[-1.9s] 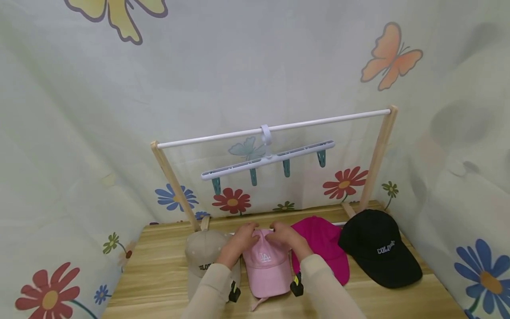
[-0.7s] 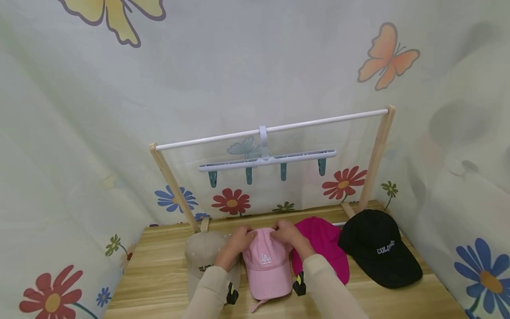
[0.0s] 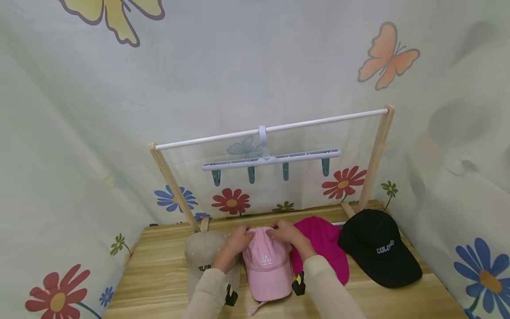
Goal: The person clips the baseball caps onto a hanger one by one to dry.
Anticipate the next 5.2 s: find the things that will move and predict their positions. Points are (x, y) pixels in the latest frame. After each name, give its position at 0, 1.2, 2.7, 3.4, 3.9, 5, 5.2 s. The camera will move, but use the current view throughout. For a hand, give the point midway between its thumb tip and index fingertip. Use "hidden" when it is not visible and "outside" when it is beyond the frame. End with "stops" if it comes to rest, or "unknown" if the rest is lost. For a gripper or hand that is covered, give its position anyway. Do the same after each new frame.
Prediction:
light pink LA baseball cap: (268, 264) (268, 264) (270, 267) (269, 267) (266, 264) (267, 253) (267, 251)

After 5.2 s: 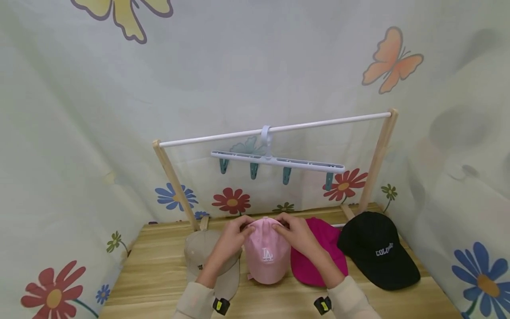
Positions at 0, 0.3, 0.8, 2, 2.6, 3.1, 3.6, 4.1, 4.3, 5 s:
light pink LA baseball cap: (268, 252) (268, 252) (266, 249) (266, 244) (265, 241) (264, 238) (263, 240) (261, 235) (262, 234) (260, 229)
left hand: (259, 224) (262, 223) (259, 220) (259, 216) (257, 212) (256, 209) (257, 209) (256, 206) (256, 205) (253, 199)
right hand: (275, 223) (277, 222) (273, 220) (273, 215) (271, 210) (272, 209) (269, 209) (268, 206) (267, 204) (265, 198)

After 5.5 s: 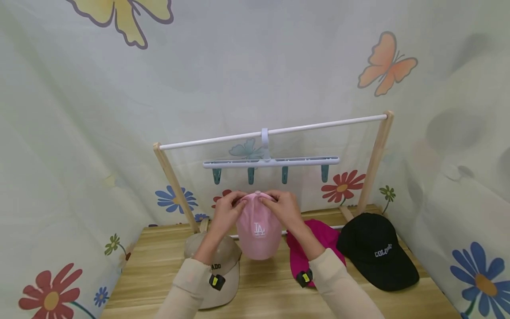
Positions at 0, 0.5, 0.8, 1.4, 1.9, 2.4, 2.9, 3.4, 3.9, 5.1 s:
light pink LA baseball cap: (259, 227) (260, 224) (260, 223) (263, 221) (263, 223) (264, 223) (264, 223) (264, 221) (264, 218) (261, 216)
left hand: (252, 197) (253, 196) (254, 195) (252, 181) (253, 168) stops
right hand: (264, 195) (265, 193) (265, 192) (267, 192) (267, 194) (267, 195) (268, 195) (268, 193) (267, 189) (266, 185)

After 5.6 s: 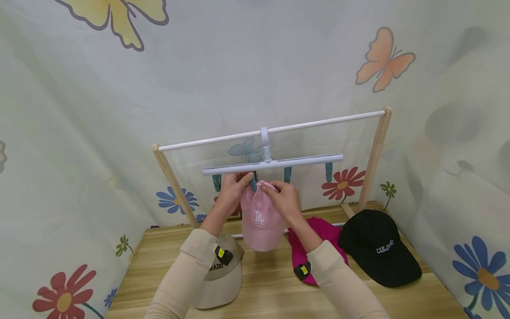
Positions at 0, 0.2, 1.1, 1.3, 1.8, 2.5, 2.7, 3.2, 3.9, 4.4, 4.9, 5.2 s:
left hand: (257, 172) (257, 172) (257, 173) (256, 173) (255, 173) (254, 172) (254, 172) (250, 175) (252, 191) (260, 210) (264, 226) (266, 234)
right hand: (266, 184) (266, 185) (267, 187) (266, 187) (267, 188) (269, 188) (271, 189) (277, 194) (281, 200) (281, 207) (279, 215) (279, 219)

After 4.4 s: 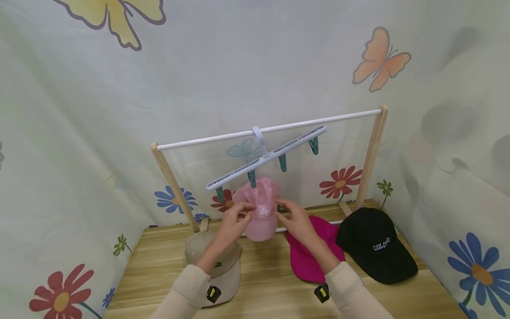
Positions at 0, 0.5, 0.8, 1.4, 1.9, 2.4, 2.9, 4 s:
left hand: (258, 209) (262, 225) (264, 233) (267, 241) (275, 243) (283, 243) (290, 238) (293, 232)
right hand: (279, 206) (277, 214) (277, 218) (279, 223) (284, 225) (290, 223) (296, 221) (315, 216)

